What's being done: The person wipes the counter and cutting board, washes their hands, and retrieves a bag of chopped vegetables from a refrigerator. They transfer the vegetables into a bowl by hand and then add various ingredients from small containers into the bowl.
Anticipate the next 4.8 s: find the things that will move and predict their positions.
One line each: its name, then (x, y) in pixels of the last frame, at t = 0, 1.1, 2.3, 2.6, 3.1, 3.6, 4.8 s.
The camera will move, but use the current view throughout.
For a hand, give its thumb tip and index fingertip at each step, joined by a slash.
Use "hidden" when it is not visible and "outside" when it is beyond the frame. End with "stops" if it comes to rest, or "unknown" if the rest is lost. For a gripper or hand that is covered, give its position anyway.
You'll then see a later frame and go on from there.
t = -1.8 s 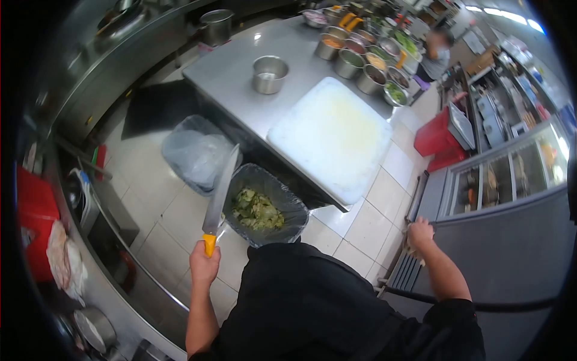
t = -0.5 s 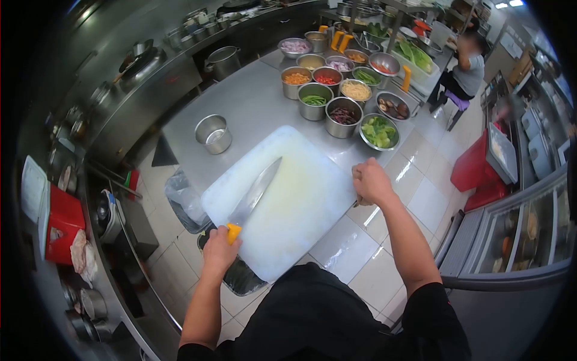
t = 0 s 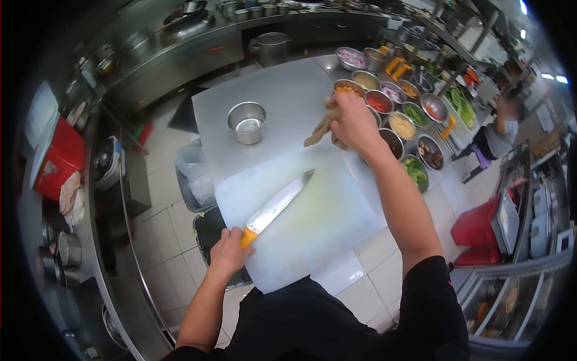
yellow-handled chef's knife: (274, 208) (280, 204) (277, 208) (277, 208) (286, 209) (264, 241) hidden
brown wiping cloth: (325, 128) (369, 193) (385, 214) (361, 183) (367, 175) (369, 216) hidden
left hand: (252, 251)/(239, 236) (253, 251)/(239, 237) (253, 251)/(239, 236) (252, 251)/(239, 237) (260, 254)/(248, 239) (196, 294)/(169, 282) unknown
right hand: (337, 123)/(334, 104) (374, 199)/(373, 189) (392, 221)/(389, 204) (358, 193)/(364, 175) (365, 189)/(365, 173) (301, 247)/(307, 224) outside

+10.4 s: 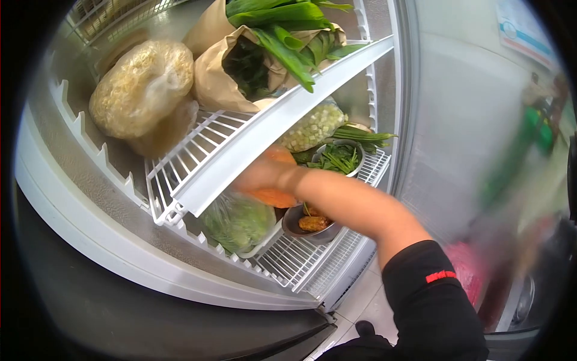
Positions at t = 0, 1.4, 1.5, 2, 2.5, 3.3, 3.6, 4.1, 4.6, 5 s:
clear bag of diced green vegetables: (313, 126) (337, 120) (343, 117) (408, 278) hidden hidden hidden hidden hidden hidden
glass refrigerator door: (478, 167) (478, 167) (478, 167) (478, 167) (491, 217) hidden hidden hidden hidden hidden
right hand: (231, 183)/(229, 167) (343, 73)/(340, 71) (356, 77)/(352, 74) (497, 323)/(509, 305) unknown

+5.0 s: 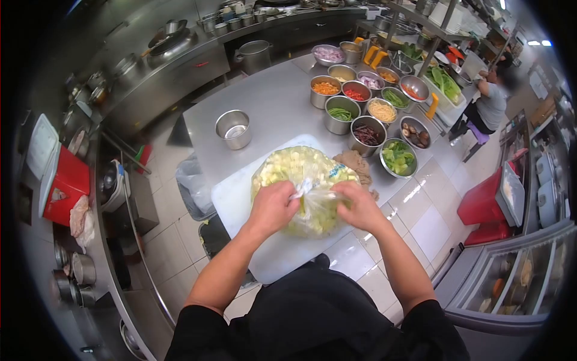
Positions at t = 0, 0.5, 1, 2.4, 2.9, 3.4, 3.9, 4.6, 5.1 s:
small round steel bowl: (234, 129) (234, 129) (234, 129) (234, 129) (223, 134) (225, 186) stops
left hand: (296, 197)/(291, 195) (292, 213)/(288, 207) (286, 196)/(284, 194) (243, 166)/(244, 156) (225, 151)/(217, 149) (246, 221)/(244, 205) (302, 193)/(286, 178) (299, 186)/(277, 177) (298, 178)/(288, 174)
right hand: (342, 197)/(340, 189) (310, 203)/(310, 196) (332, 195)/(330, 190) (334, 209)/(323, 174) (310, 206)/(313, 185) (309, 199)/(313, 161) (303, 219)/(308, 170) (308, 209)/(305, 171) (302, 195)/(309, 167)

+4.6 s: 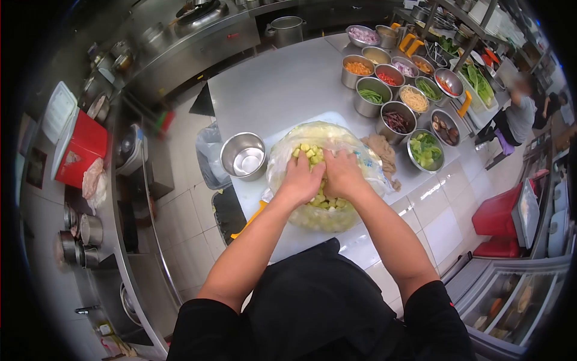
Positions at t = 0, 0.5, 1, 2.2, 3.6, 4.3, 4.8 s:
left hand: (320, 163)/(299, 152) (320, 155)/(311, 150) (323, 147)/(327, 147) (221, 148)/(234, 142) (311, 147)/(314, 148) (297, 122)/(304, 127) (221, 136)/(230, 136)
right hand: (327, 189)/(328, 149) (323, 174)/(333, 146) (334, 149)/(335, 143) (281, 118)/(279, 112) (317, 161)/(332, 138) (315, 123)/(314, 122) (233, 137)/(234, 134)

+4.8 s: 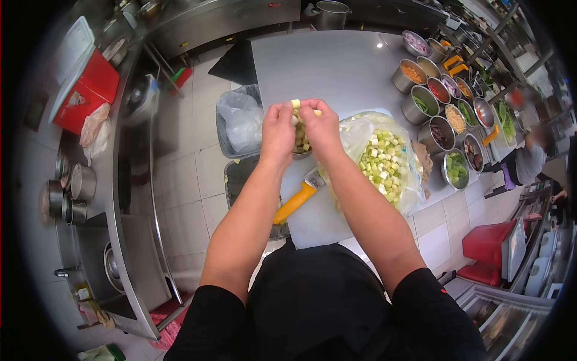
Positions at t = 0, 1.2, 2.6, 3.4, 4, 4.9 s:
left hand: (287, 102)/(295, 105) (281, 160)/(278, 140) (286, 132)/(281, 123) (278, 169)/(279, 154) (290, 178)/(289, 173) (283, 156)/(280, 142)
right hand: (301, 107)/(300, 105) (361, 183)/(369, 160) (319, 110)/(320, 100) (305, 119)/(303, 104) (341, 136)/(342, 127) (367, 170)/(367, 160)

